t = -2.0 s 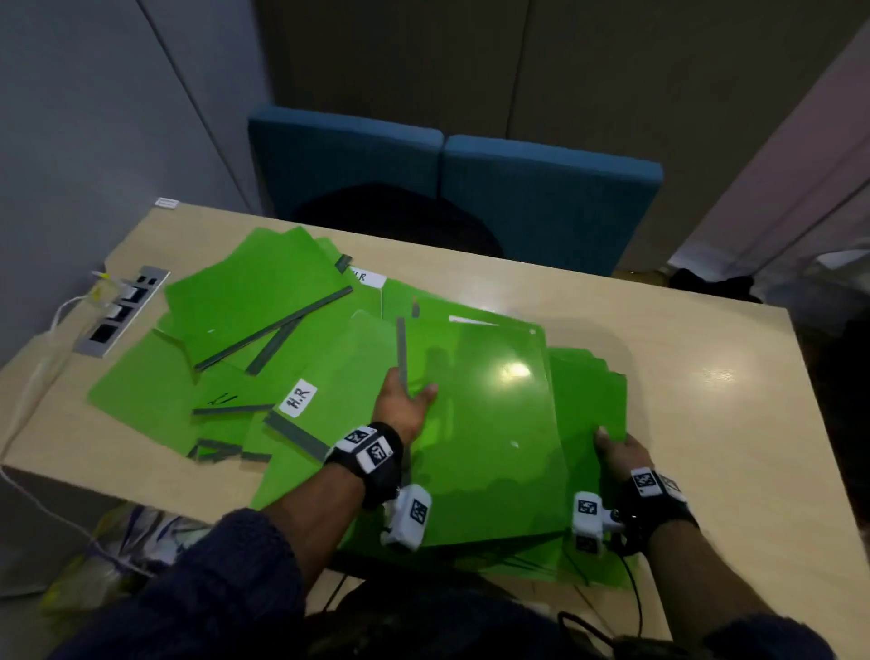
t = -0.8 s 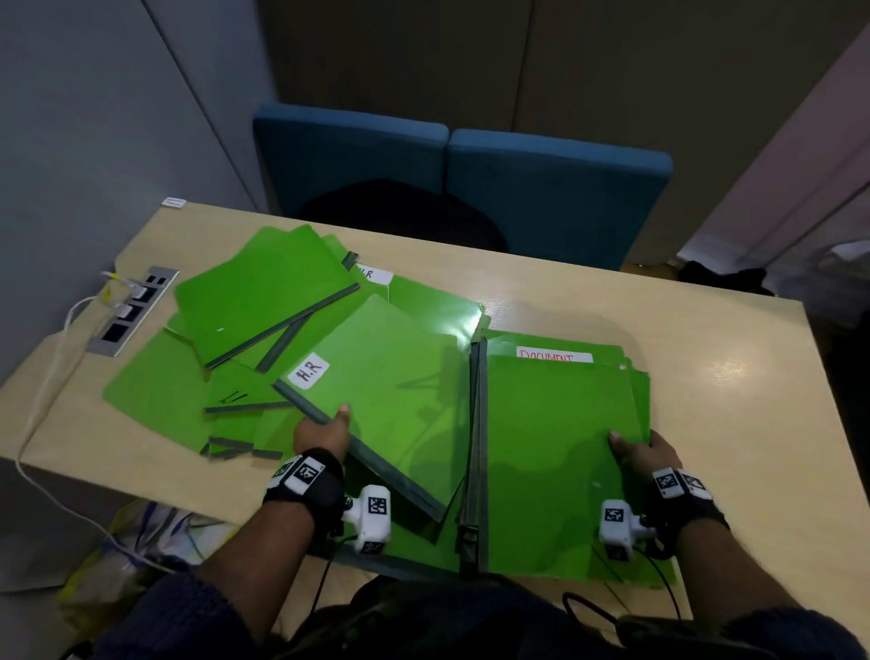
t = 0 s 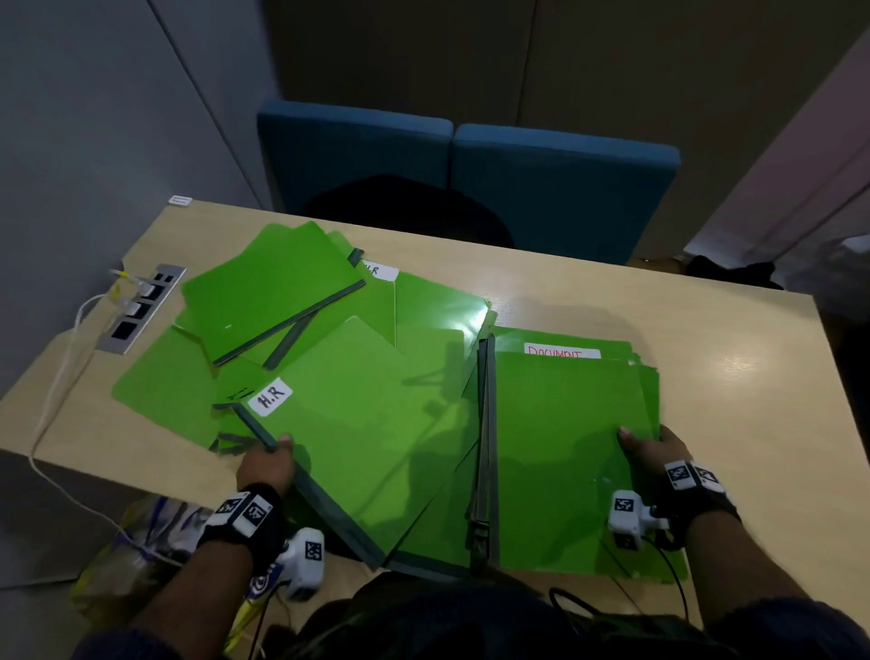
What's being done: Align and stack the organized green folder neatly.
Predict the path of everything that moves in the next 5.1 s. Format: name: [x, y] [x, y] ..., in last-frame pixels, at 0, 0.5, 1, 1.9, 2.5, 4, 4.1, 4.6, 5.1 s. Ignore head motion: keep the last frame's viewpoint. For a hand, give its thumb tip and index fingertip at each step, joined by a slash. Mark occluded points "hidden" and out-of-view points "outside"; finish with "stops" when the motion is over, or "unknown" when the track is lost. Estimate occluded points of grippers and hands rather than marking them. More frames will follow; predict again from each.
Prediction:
green folder with black H.R label: [360, 429] [345, 425] [379, 339] [361, 413] [359, 415] [563, 444] stops
bunch of plain green folders: [272, 290] [272, 290] [272, 290] [272, 290] [272, 290] [272, 290] [272, 290] [267, 239] [255, 219]
left hand: [287, 436]/[279, 457] [286, 435]/[270, 456] [319, 297]/[307, 284] [308, 418]/[297, 436] [313, 424]/[292, 444] [469, 393]/[453, 352] [420, 362]/[407, 330] [323, 330]/[301, 302] [344, 322]/[316, 300]

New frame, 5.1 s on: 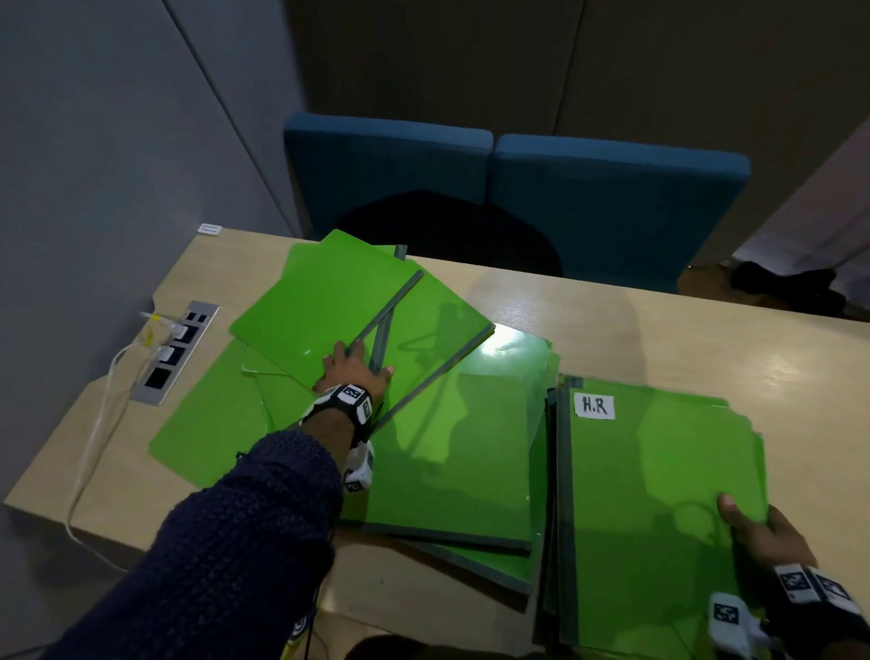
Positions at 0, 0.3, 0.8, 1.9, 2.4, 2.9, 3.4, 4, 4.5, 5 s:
bunch of plain green folders: [326, 306] [327, 306] [349, 332] [372, 341] [359, 340] [354, 343] [344, 341] [501, 458] [493, 450] [472, 405]
left hand: [392, 368]/[360, 342] [380, 370]/[364, 351] [400, 418]/[372, 402] [383, 401]/[390, 372] [413, 401]/[401, 372] [382, 436]/[396, 366] [342, 415]/[386, 339] [393, 526]/[461, 488] [440, 482]/[374, 442] [440, 447]/[372, 463]

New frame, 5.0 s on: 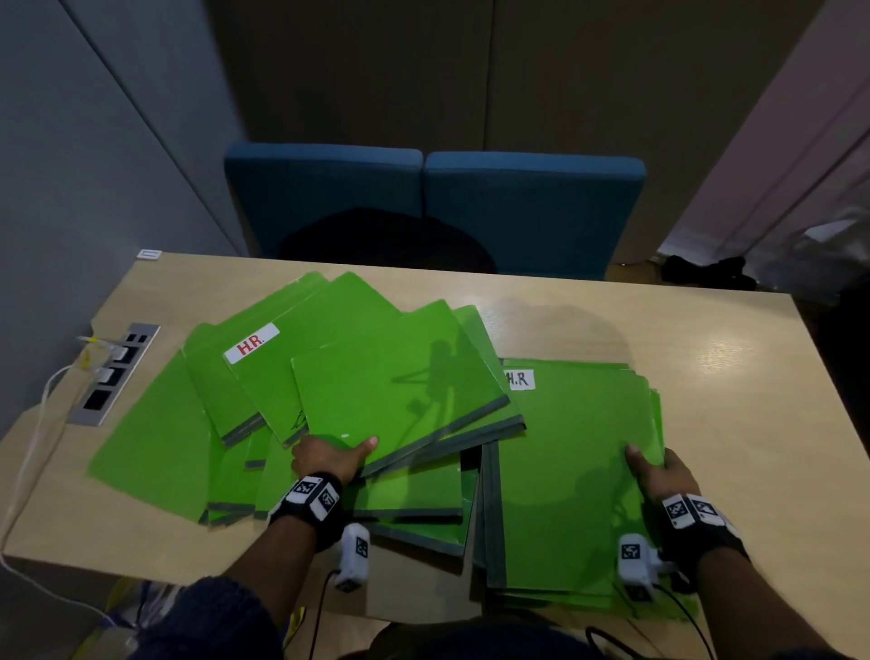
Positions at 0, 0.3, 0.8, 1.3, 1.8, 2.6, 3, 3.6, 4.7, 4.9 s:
stack of green folders: [575, 484] [575, 484] [575, 484] [575, 484] [575, 484] [572, 424] [548, 458] [594, 473] [591, 485] [589, 484]
bunch of plain green folders: [404, 391] [414, 392] [436, 394] [541, 463] [567, 490] [578, 417] [550, 454] [595, 469] [594, 480] [592, 478]
green folder with red HR label: [310, 340] [310, 340] [310, 340] [310, 340] [310, 340] [323, 351] [319, 379] [349, 437] [385, 436] [372, 417]
right hand: [628, 445]/[637, 454] [628, 444]/[637, 453] [629, 445]/[637, 452] [641, 454]/[641, 457] [633, 439]/[632, 467] [620, 389]/[622, 414] [595, 416]/[610, 446] [634, 437]/[663, 472] [639, 449]/[659, 499] [637, 452]/[653, 481]

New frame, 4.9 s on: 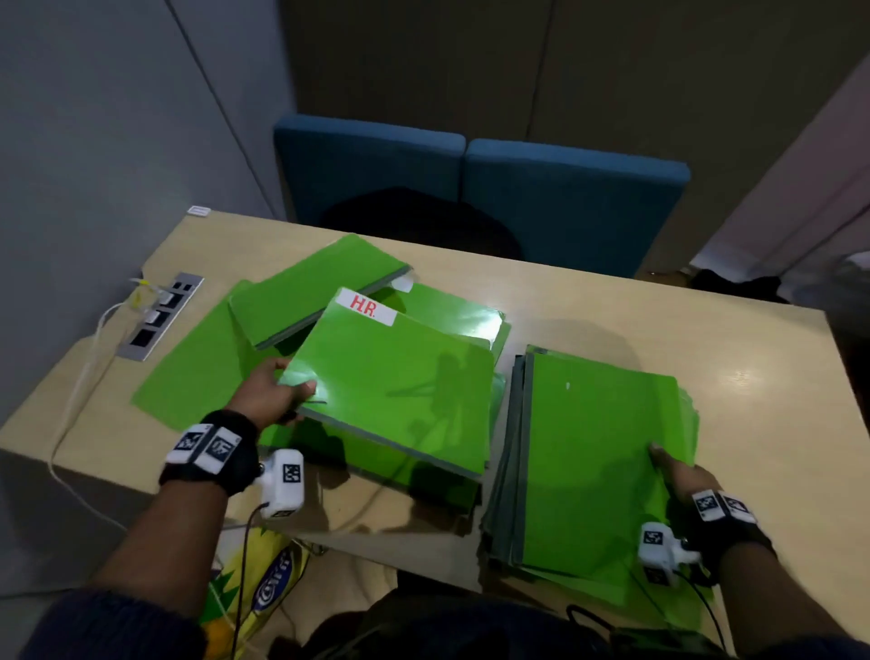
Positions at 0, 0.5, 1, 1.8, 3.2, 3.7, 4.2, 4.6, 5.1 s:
stack of green folders: [595, 471] [597, 475] [600, 483] [595, 480] [576, 434] stops
bunch of plain green folders: [600, 465] [599, 473] [635, 478] hidden hidden hidden hidden hidden hidden
green folder with red HR label: [394, 381] [406, 390] [531, 397] [602, 491] [577, 438] stops
bunch of green folders with grey spines: [313, 288] [313, 288] [313, 288] [313, 288] [334, 307] [341, 325] [414, 345] [410, 331] [414, 300]
left hand: [314, 384]/[296, 371] [339, 379]/[325, 350] [501, 277]/[492, 275] [544, 418]/[524, 388] [320, 389]/[325, 351] [325, 387]/[343, 338] [361, 394]/[397, 377] [397, 400]/[403, 358] [388, 360]/[428, 331]
right hand: [648, 445]/[660, 475] [649, 448]/[659, 472] [648, 445]/[662, 474] [660, 451]/[667, 463] [636, 414]/[645, 435] stops

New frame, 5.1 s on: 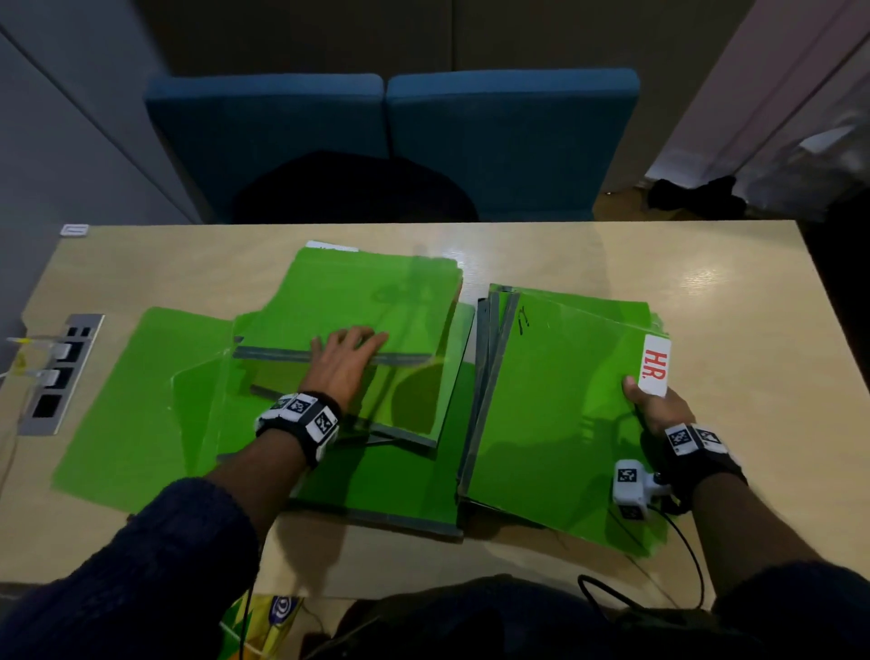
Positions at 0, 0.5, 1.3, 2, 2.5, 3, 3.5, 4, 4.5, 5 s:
stack of green folders: [563, 411] [563, 411] [570, 421] stops
bunch of green folders with grey spines: [356, 306] [519, 405] [566, 412] [563, 409] [563, 409] [563, 409] [563, 409] hidden hidden hidden
green folder with SECURITY label: [381, 401] [381, 401] [381, 401] [368, 374] [363, 382] [341, 353] [486, 324] [568, 406] [565, 398] [565, 398]
pair of green folders, one labelled IT: hidden [401, 534] [401, 534] [401, 534] [401, 534] [401, 534] [401, 534] [401, 534] [362, 502] [300, 488]
left hand: [343, 377]/[382, 333] [415, 435]/[477, 424] [491, 386]/[468, 351] [376, 422]/[323, 408] [364, 452]/[341, 416] [299, 388]/[267, 390] [396, 329]/[379, 298] [501, 400]/[476, 375] [331, 465]/[308, 499] [278, 445]/[251, 467]
right hand: [622, 381]/[635, 396] [668, 356]/[635, 396] [622, 381]/[626, 396] [624, 379]/[629, 395] [620, 377]/[627, 394] [621, 377]/[626, 393] [626, 380]/[627, 397] [636, 378]/[631, 407] [622, 379]/[628, 404] [624, 380]/[631, 406]

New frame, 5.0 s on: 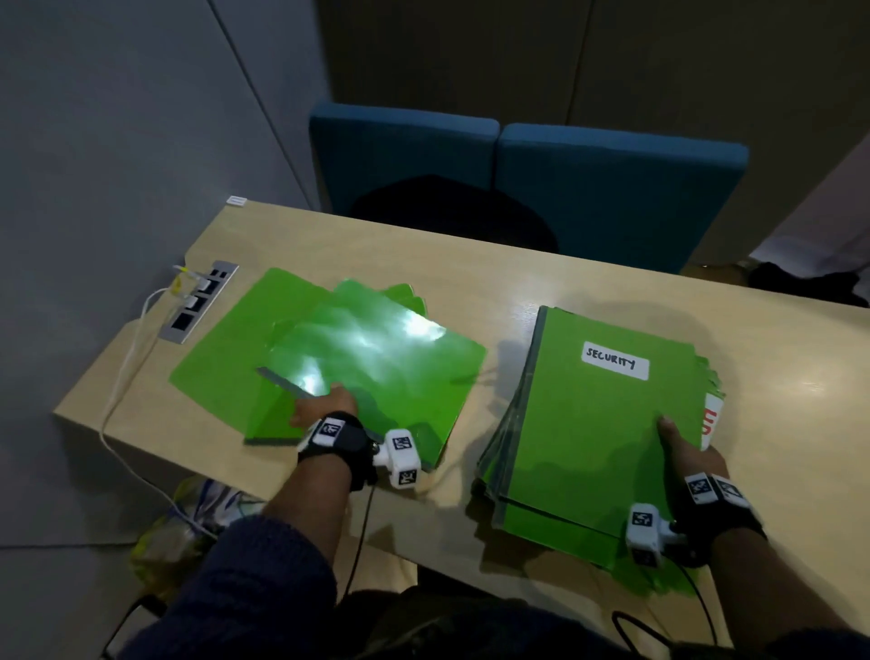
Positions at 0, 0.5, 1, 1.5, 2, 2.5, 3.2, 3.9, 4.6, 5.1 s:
stack of green folders: [602, 441] [602, 441] [602, 441] [602, 441] [602, 441] [602, 441] [602, 441] [602, 441] [602, 441] [563, 427]
pair of green folders, one labelled IT: [367, 374] [366, 387] [334, 323] [607, 333] [666, 426] [667, 372] [688, 386] [614, 367] [646, 419] [552, 412]
left hand: [341, 389]/[315, 403] [370, 444]/[351, 434] [297, 364]/[239, 367] [486, 310]/[451, 265] [518, 380]/[493, 372] [494, 336]/[491, 349] [496, 368]/[496, 382] [470, 331]/[464, 342] [534, 383]/[520, 372] [322, 396]/[275, 397]
right hand: [666, 418]/[669, 450] [663, 415]/[668, 451] [667, 413]/[669, 454] [670, 419]/[667, 450] [681, 423]/[670, 457] [683, 424]/[672, 456] [645, 436]/[658, 446] [671, 437]/[663, 447] [663, 428]/[661, 448] [627, 398]/[628, 421]

